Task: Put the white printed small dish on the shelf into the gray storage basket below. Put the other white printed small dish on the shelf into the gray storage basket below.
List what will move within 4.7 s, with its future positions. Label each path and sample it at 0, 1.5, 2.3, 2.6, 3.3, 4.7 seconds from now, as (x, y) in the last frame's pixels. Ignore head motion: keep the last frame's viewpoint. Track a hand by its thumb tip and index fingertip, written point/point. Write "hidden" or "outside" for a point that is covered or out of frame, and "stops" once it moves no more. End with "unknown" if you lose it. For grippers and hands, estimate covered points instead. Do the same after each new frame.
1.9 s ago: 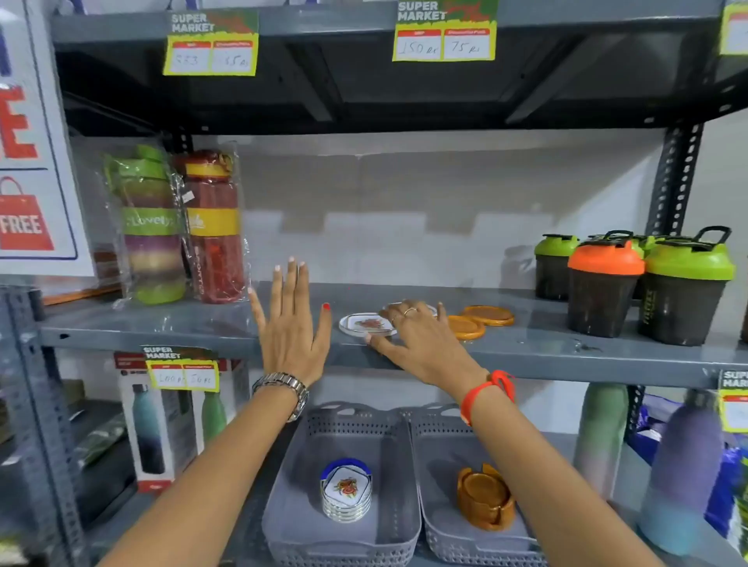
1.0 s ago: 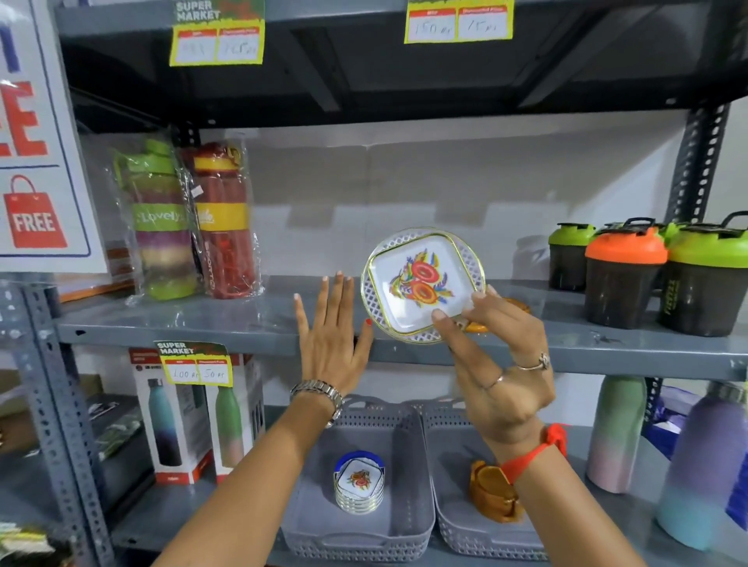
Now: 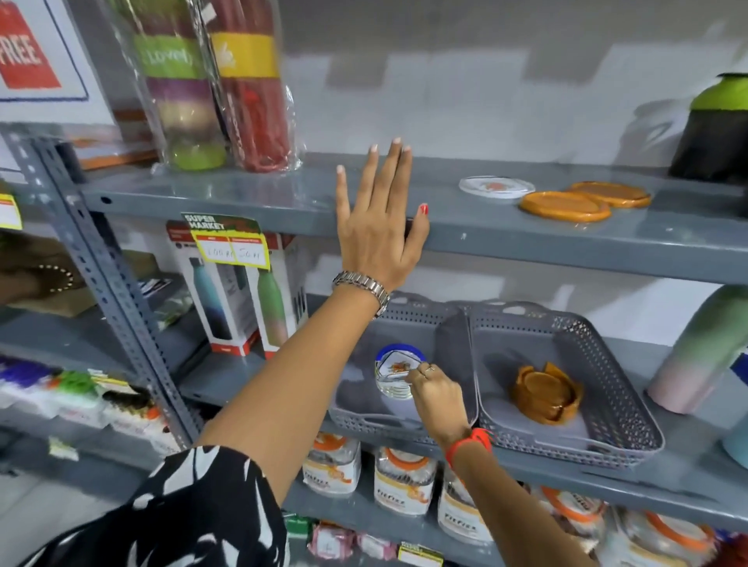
white printed small dish: (496, 187) (496, 187) (496, 187) (496, 187) (492, 125) (399, 374)
right hand: (427, 425)/(414, 402) (427, 382)/(410, 379) (460, 293)/(448, 289) (491, 161)/(498, 139) (456, 149)/(533, 68) (374, 386)/(404, 379)

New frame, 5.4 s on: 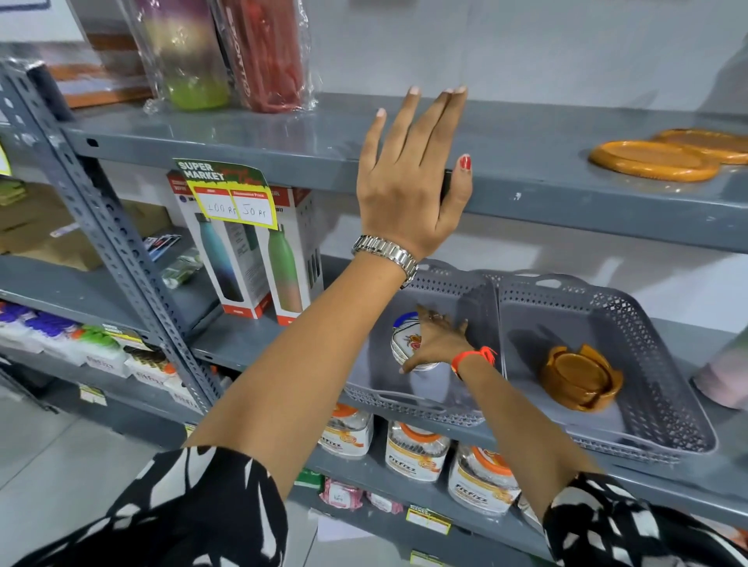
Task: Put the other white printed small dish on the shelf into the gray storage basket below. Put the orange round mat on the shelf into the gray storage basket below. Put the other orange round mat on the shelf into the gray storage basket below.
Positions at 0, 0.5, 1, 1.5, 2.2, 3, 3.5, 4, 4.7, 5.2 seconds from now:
white printed small dish: (410, 340) (417, 335) (431, 342) stops
orange round mat: (652, 161) (652, 161) (652, 161) (638, 152) hidden (594, 354) (577, 365) (569, 364) (669, 402) (669, 402)
left hand: (460, 147)/(449, 92) (459, 146)/(451, 92) (460, 147)/(453, 84) (457, 150)/(443, 94) (495, 145)/(468, 93) (550, 154)/(540, 84) (548, 149)/(542, 79) (542, 147)/(533, 77) (548, 156)/(538, 88) (551, 155)/(538, 93)
right hand: (399, 371)/(418, 304) (409, 328)/(432, 289) (604, 156)/(617, 154) (594, 151)/(685, 121) unknown

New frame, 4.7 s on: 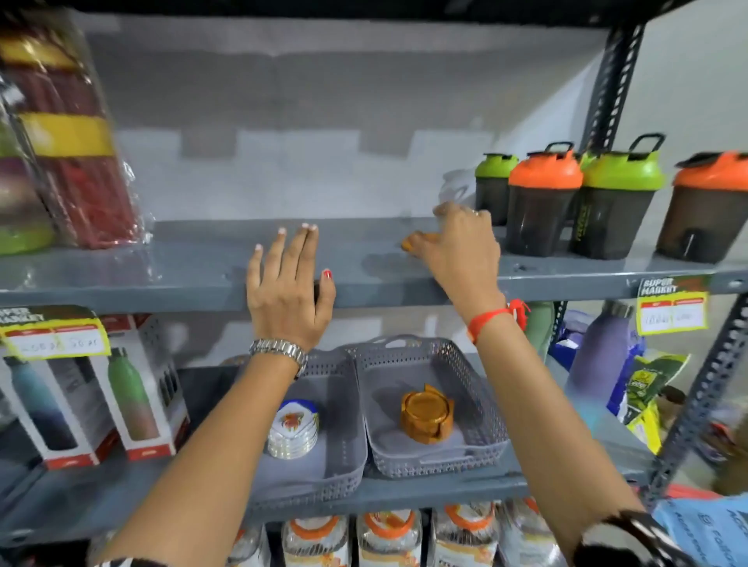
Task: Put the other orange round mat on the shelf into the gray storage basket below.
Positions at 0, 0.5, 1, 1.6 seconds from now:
orange round mat: (411, 244) (412, 239) (409, 170) (409, 341)
right hand: (416, 232)/(437, 218) (405, 239)/(443, 232) (383, 213)/(457, 161) (392, 377)/(446, 327)

